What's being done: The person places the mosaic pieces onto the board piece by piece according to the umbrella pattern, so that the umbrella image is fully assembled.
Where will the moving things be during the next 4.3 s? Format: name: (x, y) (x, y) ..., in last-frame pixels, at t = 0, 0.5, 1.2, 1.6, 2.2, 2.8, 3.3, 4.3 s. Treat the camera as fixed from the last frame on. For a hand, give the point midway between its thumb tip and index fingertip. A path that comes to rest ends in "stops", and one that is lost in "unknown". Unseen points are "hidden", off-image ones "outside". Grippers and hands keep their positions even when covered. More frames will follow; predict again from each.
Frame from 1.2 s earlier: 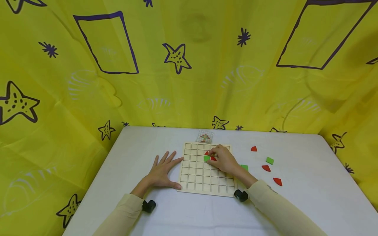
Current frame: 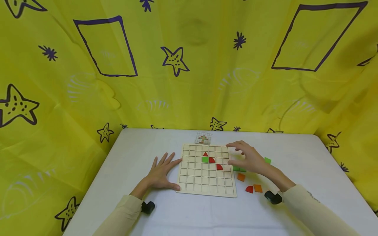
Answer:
green square tile: (243, 169) (243, 169) (243, 169) (243, 169) (243, 168) (243, 167) (238, 160) (215, 160)
right hand: (231, 155) (246, 158) (247, 166) (248, 170) (249, 170) (249, 168) (245, 161) (220, 161)

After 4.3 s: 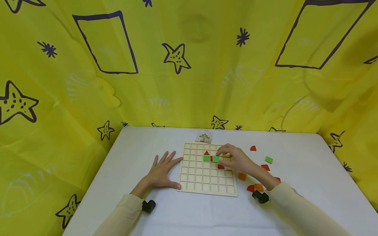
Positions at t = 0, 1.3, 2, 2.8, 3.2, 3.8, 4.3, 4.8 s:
right hand: (221, 160) (219, 167) (219, 167) (228, 163) (241, 163) (267, 158) (274, 158) (274, 162)

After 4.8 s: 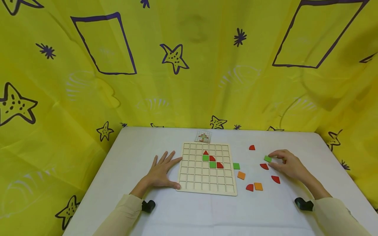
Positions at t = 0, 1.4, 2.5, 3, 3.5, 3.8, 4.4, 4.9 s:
green square tile: (268, 159) (268, 157) (257, 143) (242, 144) (224, 146) (216, 150) (207, 159) (206, 163)
right hand: (273, 161) (274, 159) (262, 145) (247, 146) (230, 148) (221, 152) (212, 161) (211, 164)

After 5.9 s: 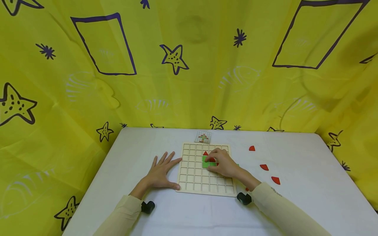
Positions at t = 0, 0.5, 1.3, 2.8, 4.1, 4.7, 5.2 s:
green square tile: hidden hidden hidden (236, 166) (236, 165) (233, 161) (227, 157)
right hand: (210, 166) (210, 166) (225, 161) (242, 167) (242, 167) (240, 163) (233, 159)

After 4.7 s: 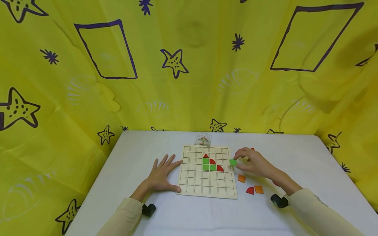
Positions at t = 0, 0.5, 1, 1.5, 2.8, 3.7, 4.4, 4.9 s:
green square tile: (233, 163) (227, 159) (215, 159) (204, 161) (199, 166) stops
right hand: (240, 165) (233, 161) (220, 161) (208, 162) (204, 168) stops

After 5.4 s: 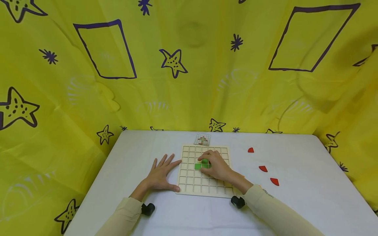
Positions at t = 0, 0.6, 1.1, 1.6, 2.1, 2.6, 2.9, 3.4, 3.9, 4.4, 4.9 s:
red quarter-circle tile: (251, 150) (251, 150) (251, 150) (251, 150) (251, 150) (250, 150) (250, 150) (250, 150) (250, 150) (248, 148) (236, 145)
right hand: (203, 166) (216, 161) (238, 152) (250, 149) (255, 151) (256, 152) (256, 151) (256, 151) (256, 152) (253, 150) (242, 147)

